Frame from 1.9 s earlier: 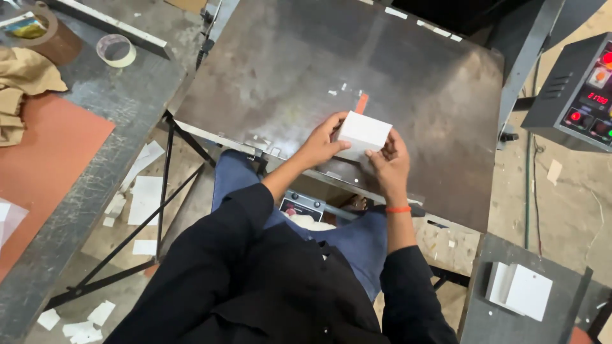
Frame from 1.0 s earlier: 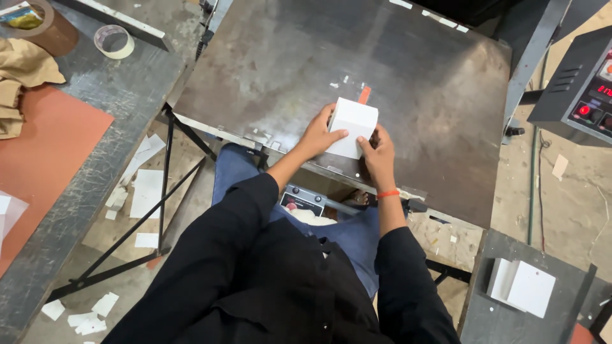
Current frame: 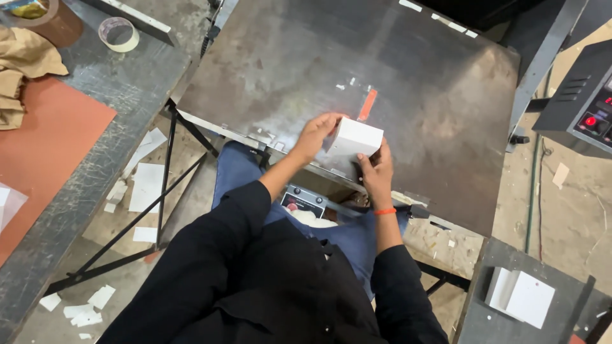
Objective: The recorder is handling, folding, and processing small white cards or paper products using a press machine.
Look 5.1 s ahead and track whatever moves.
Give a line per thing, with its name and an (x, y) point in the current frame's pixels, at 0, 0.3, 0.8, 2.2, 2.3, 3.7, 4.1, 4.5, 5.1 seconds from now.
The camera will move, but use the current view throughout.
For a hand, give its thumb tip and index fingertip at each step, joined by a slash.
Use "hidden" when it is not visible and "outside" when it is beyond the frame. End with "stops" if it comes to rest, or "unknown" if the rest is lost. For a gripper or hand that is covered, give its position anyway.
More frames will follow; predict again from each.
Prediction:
stack of white cards: (357, 140) (355, 145) (354, 147) (354, 140) (355, 138) (362, 137) (362, 132) (361, 135) (364, 129)
left hand: (338, 124)/(347, 117) (340, 119)/(345, 123) (336, 123)/(338, 127) (343, 111)/(345, 112) (344, 113)/(346, 111) (349, 147)/(347, 122) (349, 139)/(346, 111) (349, 145)/(347, 112) (348, 131)/(347, 111)
right hand: (360, 156)/(374, 134) (358, 158)/(372, 137) (357, 161)/(371, 140) (356, 159)/(369, 140) (357, 158)/(370, 139) (362, 153)/(372, 139) (365, 147)/(377, 131) (366, 152)/(377, 134) (370, 147)/(382, 129)

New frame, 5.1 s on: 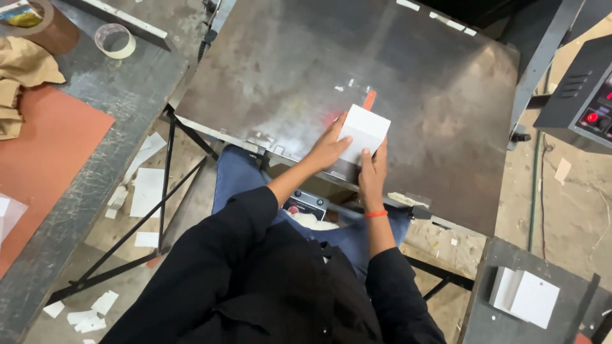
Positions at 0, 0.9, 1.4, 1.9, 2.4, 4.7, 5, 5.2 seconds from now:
stack of white cards: (363, 134) (459, 220) (590, 273) (566, 268) stops
left hand: (347, 135)/(346, 115) (418, 199)/(429, 182) (367, 138)/(373, 137) stops
right hand: (370, 152)/(382, 133) (441, 237)/(441, 229) (578, 324)/(574, 319) (551, 306)/(542, 311) (535, 282)/(559, 296) unknown

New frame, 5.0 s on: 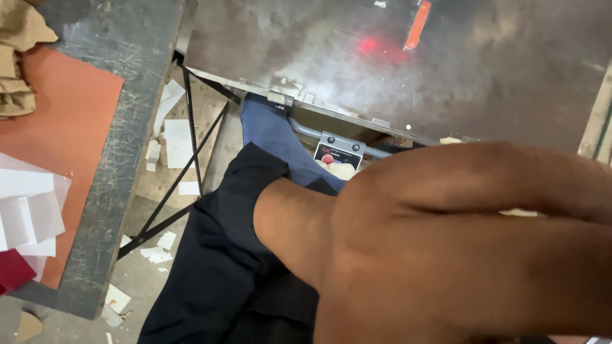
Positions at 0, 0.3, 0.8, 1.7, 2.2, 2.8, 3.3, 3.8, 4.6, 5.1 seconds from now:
white card with punched hole: hidden hidden hidden hidden hidden hidden hidden (429, 63) (407, 40) (404, 47)

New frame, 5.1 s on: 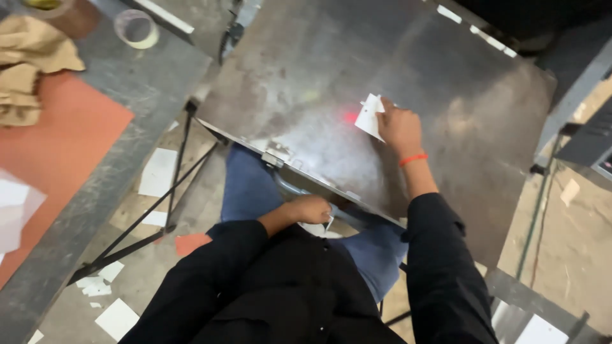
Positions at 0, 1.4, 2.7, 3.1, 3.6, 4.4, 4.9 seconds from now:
white card with punched hole: (373, 117) hidden (312, 163) (97, 153) stops
white card with punched hole: hidden hidden (374, 118) (431, 53) hidden hidden (397, 103)
left hand: (323, 219)/(319, 217) (314, 200)/(314, 196) (299, 189)/(313, 169) (103, 167)/(102, 156) (231, 177)/(230, 159) (302, 190)/(303, 189) (398, 149)/(403, 120)
right hand: (377, 116)/(381, 101) outside (376, 138)/(371, 124) (426, 56)/(433, 51) (525, 330)/(530, 324) outside/(516, 342) (439, 176)/(448, 156)

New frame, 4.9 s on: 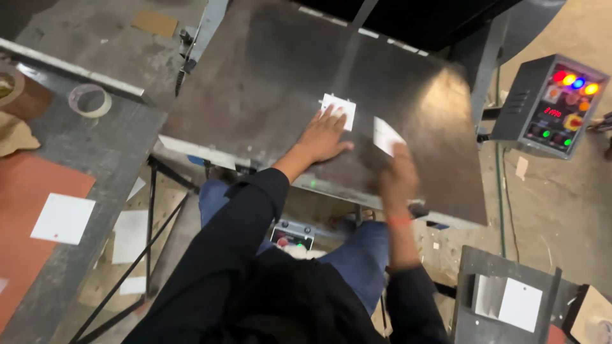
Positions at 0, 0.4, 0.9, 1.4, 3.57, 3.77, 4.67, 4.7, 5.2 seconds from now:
white card with punched hole: (338, 111) (182, 182) (76, 208) hidden hidden hidden hidden hidden hidden
white card with punched hole: (388, 138) (330, 124) hidden hidden hidden hidden hidden hidden (327, 136)
left hand: (350, 149)/(347, 124) (182, 209)/(187, 197) (107, 226)/(93, 216) (275, 211)/(276, 204) unknown
right hand: (393, 164)/(394, 145) (333, 138)/(327, 126) (396, 137)/(397, 128) (493, 297)/(513, 306) (335, 246)/(336, 234) (383, 265)/(383, 262) outside outside (524, 304)/(534, 307)

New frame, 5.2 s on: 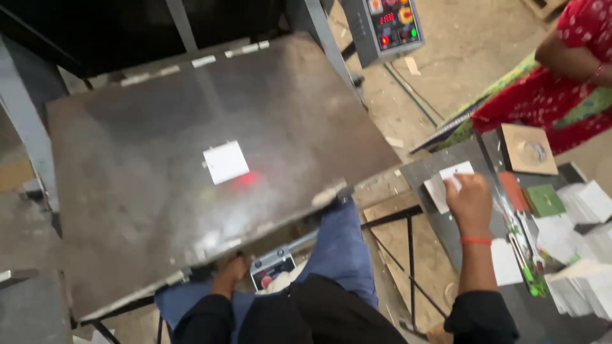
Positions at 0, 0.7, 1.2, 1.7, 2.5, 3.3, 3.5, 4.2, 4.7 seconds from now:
white card with punched hole: (226, 162) (229, 182) hidden hidden hidden outside outside hidden hidden
white card with punched hole: hidden hidden hidden hidden (302, 157) (205, 167) stops
left hand: (253, 252)/(244, 256) (264, 217)/(239, 188) unknown
right hand: (444, 178)/(452, 174) (439, 178)/(443, 177) (439, 179)/(445, 173) (437, 177)/(443, 172) (317, 176)/(301, 159) (221, 180)/(206, 173) (219, 177)/(204, 171) (210, 178)/(204, 166) (207, 179)/(204, 153)

